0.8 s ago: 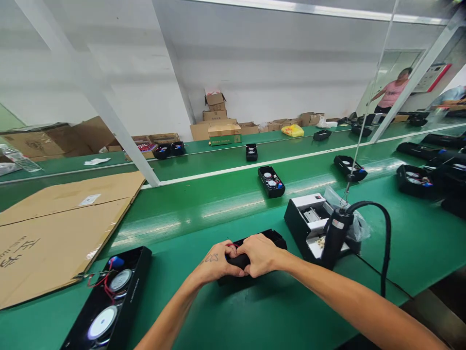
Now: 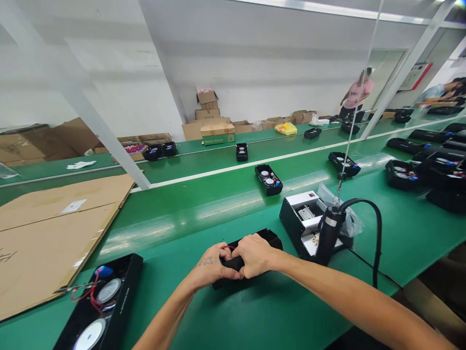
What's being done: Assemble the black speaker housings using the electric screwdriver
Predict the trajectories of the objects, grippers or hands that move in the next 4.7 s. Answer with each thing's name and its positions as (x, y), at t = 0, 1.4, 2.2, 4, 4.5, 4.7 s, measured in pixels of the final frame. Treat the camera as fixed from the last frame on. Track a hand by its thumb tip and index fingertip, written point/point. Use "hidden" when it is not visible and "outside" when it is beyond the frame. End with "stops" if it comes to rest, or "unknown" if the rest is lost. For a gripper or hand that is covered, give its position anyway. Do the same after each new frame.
black speaker housing: (246, 258) (246, 257) (245, 255) hidden (266, 282) (265, 283)
black electric screwdriver: (329, 235) (329, 235) (329, 235) (357, 228) (324, 289) (305, 283)
right hand: (239, 275)/(237, 266) (239, 274)/(237, 265) (239, 275)/(236, 261) (333, 231)/(339, 224) (287, 311)/(289, 286) (268, 303)/(274, 283)

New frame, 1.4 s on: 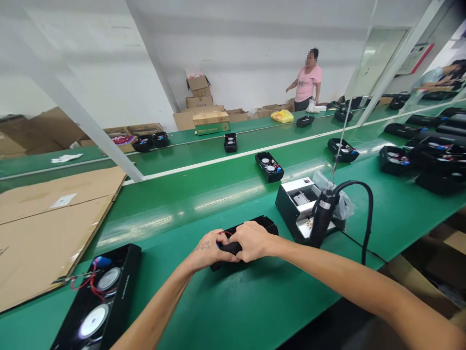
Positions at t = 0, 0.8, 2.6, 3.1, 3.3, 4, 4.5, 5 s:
black speaker housing: (242, 243) (242, 241) hidden (262, 264) (261, 265) hidden hidden (263, 262)
black electric screwdriver: (323, 219) (323, 219) (351, 209) (316, 266) (299, 263) (276, 265) (279, 266) (267, 265)
right hand: (236, 258)/(234, 251) (236, 259)/(233, 246) (326, 214)/(332, 207) (281, 288)/(283, 266) (262, 282)/(268, 263) (243, 286)/(256, 278) (247, 279)/(252, 274) (235, 296)/(253, 286)

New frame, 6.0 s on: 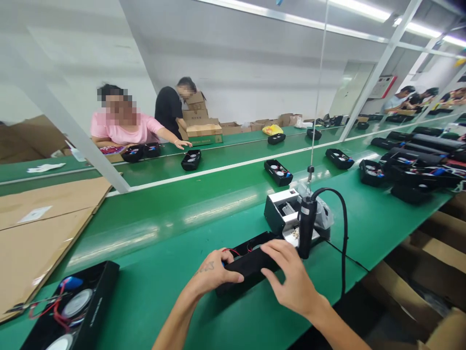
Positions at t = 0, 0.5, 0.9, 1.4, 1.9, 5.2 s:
black electric screwdriver: (307, 227) (307, 227) (307, 227) (307, 227) (307, 227) (313, 252)
right hand: (268, 267)/(261, 248) (248, 282)/(242, 261) (247, 282)/(246, 265) (244, 283)/(240, 264) (244, 283)/(241, 267) (283, 255)/(287, 242)

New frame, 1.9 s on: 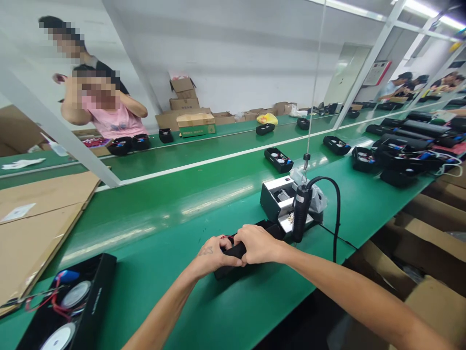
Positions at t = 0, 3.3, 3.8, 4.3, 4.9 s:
black speaker housing: (248, 251) hidden hidden (243, 259) (240, 244)
black electric screwdriver: (301, 213) (307, 233) (299, 248) (295, 266) (314, 224)
right hand: (241, 266)/(239, 252) (278, 237)/(281, 226) (268, 250)/(274, 242) (260, 265)/(268, 257) (306, 230)/(310, 218)

